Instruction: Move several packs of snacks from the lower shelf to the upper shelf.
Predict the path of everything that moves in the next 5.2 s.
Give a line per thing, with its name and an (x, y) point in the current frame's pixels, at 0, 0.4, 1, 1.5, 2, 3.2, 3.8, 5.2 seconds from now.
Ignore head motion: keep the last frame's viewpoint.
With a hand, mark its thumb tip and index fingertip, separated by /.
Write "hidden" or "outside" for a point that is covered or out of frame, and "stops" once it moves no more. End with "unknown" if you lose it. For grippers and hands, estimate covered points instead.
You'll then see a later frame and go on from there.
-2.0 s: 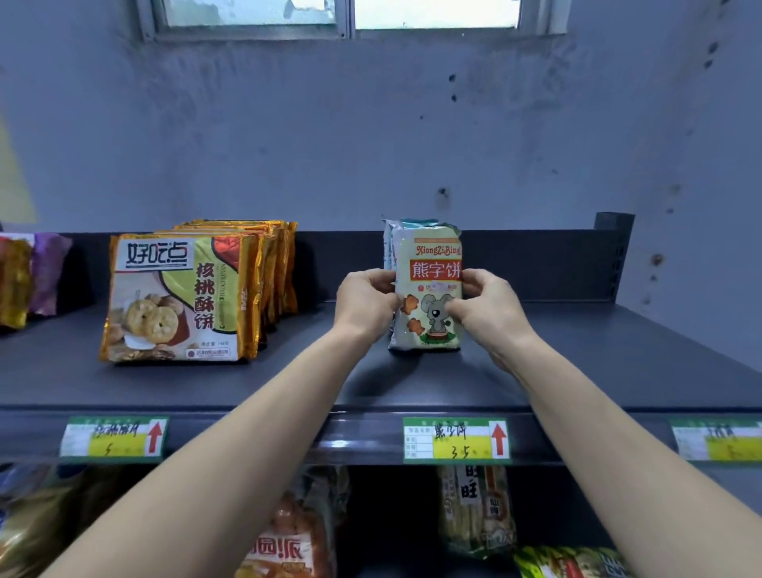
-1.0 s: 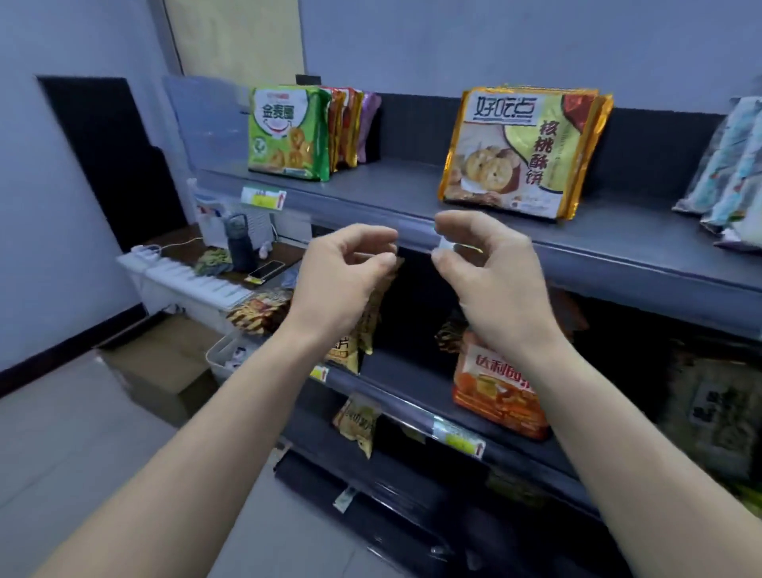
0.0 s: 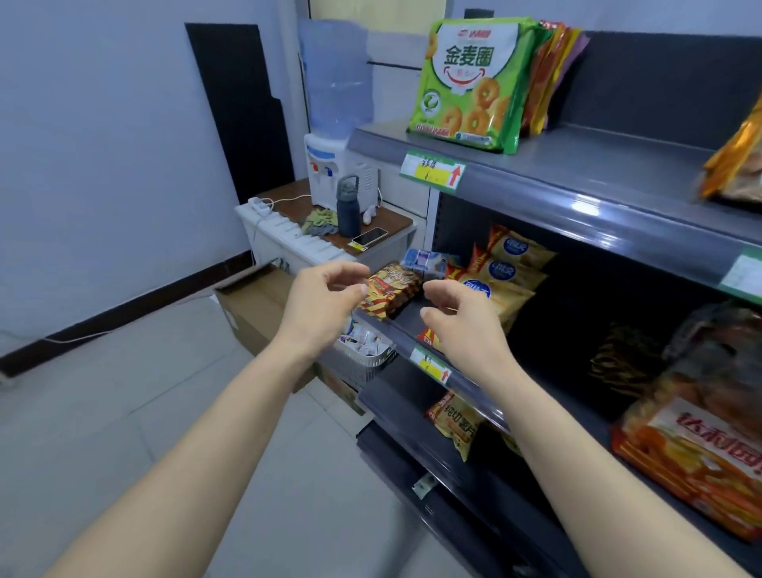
blue koala biscuit pack: (426, 262) (426, 262) (426, 262) (415, 252) (423, 258) (386, 223) (354, 281) hidden
left hand: (365, 284)/(373, 268) (380, 264)/(386, 252) (377, 234)/(382, 229) (397, 254)/(401, 247) (402, 259)/(401, 256) (367, 220)/(364, 207) (339, 261)/(341, 258) unknown
right hand: (426, 305)/(422, 277) (408, 286)/(406, 266) (394, 251)/(408, 245) (419, 260)/(421, 257) (428, 271)/(448, 272) (392, 233)/(429, 227) (351, 291)/(361, 278) unknown

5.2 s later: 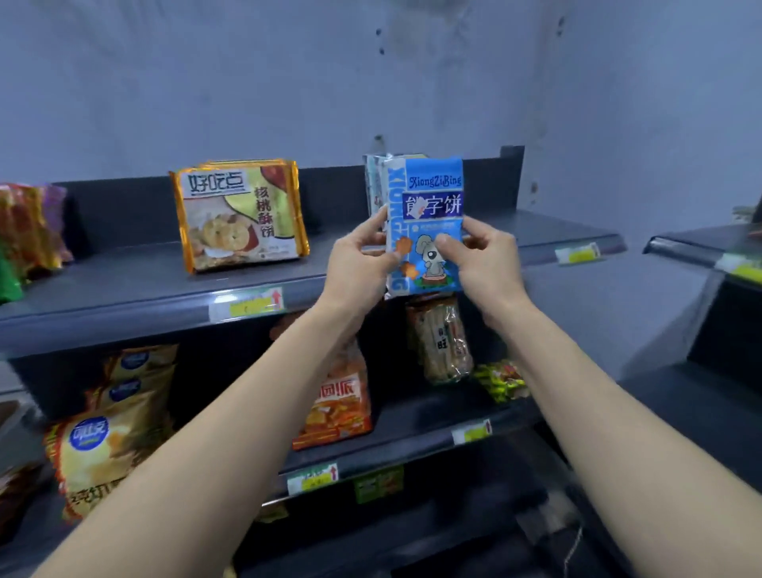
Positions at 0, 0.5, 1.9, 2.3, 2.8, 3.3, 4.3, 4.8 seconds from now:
blue koala biscuit pack: (425, 226) (434, 195) (426, 216) stops
green striped finger biscuit pack: (502, 380) (502, 380) (502, 380) (502, 380) (502, 380) (517, 379) (531, 365) (572, 357)
left hand: (403, 259)/(392, 209) (430, 210)/(414, 188) (475, 255)/(479, 236) (497, 349)/(503, 332) (515, 363)/(516, 353) (524, 354)/(513, 345) (534, 352)/(523, 349) (576, 351)/(575, 348)
right hand: (436, 237)/(430, 222) (454, 203)/(440, 189) (508, 248)/(506, 231) (553, 335)/(552, 317) (570, 361)/(567, 346) (554, 375)/(552, 375) (562, 357)/(557, 342) (613, 352)/(602, 333)

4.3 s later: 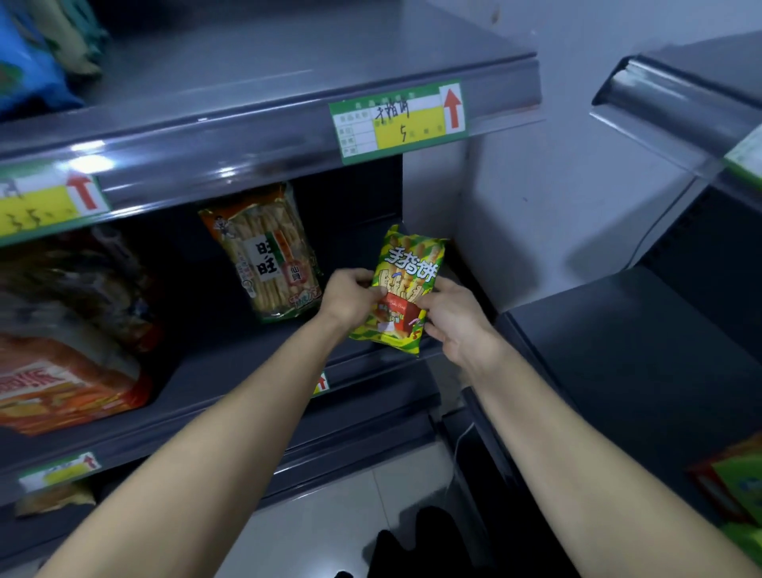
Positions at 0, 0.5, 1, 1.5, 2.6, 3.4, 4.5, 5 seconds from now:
green striped finger biscuit pack: (402, 290) (411, 338) (386, 304) outside outside outside hidden hidden
left hand: (383, 288)/(376, 279) (382, 339)/(386, 329) (334, 314)/(341, 275) outside outside outside unknown
right hand: (415, 304)/(409, 281) (435, 356)/(425, 315) (429, 337)/(450, 230) outside outside outside unknown

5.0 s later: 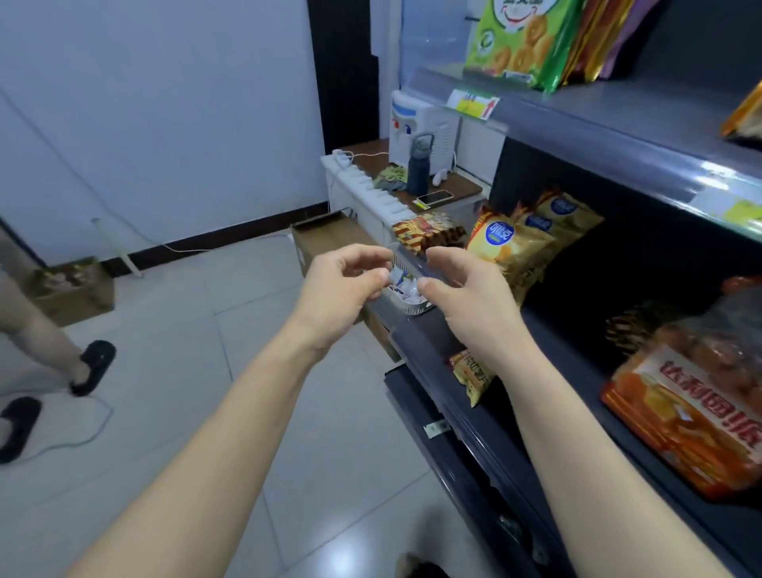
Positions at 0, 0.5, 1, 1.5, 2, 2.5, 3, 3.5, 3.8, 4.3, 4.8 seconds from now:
red striped finger biscuit pack: (427, 232) (427, 232) (427, 232) (425, 231) (425, 232) (397, 218) (402, 243) (724, 375) hidden hidden hidden
left hand: (385, 273)/(399, 255) (379, 209)/(388, 196) (371, 184)/(382, 182) (414, 203)/(416, 200) (412, 213)/(417, 212) (380, 198)/(387, 197) (364, 218)/(384, 205) (615, 340)/(657, 303) unknown
right hand: (420, 276)/(420, 245) (411, 216)/(417, 198) (398, 206)/(412, 197) (425, 215)/(447, 217) (423, 217)/(427, 220) (380, 205)/(394, 204) (358, 238)/(392, 231) (628, 423)/outside unknown

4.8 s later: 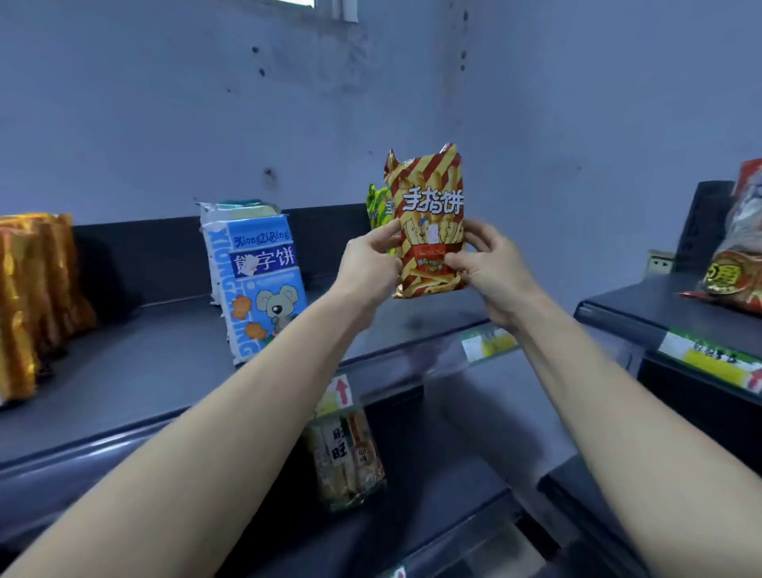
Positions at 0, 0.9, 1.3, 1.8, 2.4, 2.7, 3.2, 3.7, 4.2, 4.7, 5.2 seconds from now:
red striped finger biscuit pack: (427, 223) (422, 231) stops
red striped finger biscuit pack: (37, 572) (37, 572) (37, 572) (37, 572) (37, 572) (37, 572) (37, 572) (37, 572) outside outside outside
left hand: (404, 267)/(404, 220) (420, 266)/(413, 229) (429, 259)/(427, 233) (164, 514)/(163, 461) outside outside outside outside outside outside outside
right hand: (444, 259)/(450, 223) (435, 253)/(433, 232) (447, 247)/(443, 220) (210, 483)/(184, 436) outside outside outside outside/(23, 571) outside outside outside

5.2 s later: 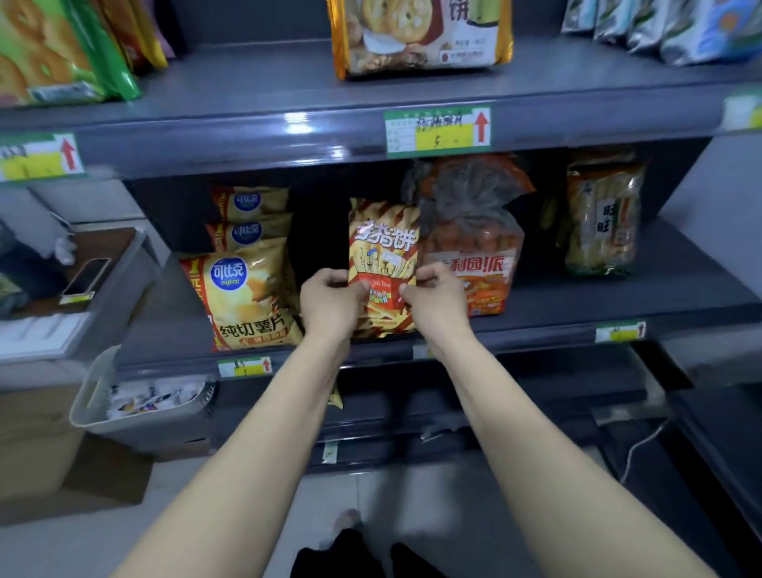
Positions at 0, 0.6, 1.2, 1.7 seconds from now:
red striped finger biscuit pack: (383, 267) (520, 262) outside outside
left hand: (365, 282)/(357, 278) (525, 293)/(514, 306) outside outside
right hand: (403, 282)/(410, 275) (581, 273)/(589, 280) outside outside

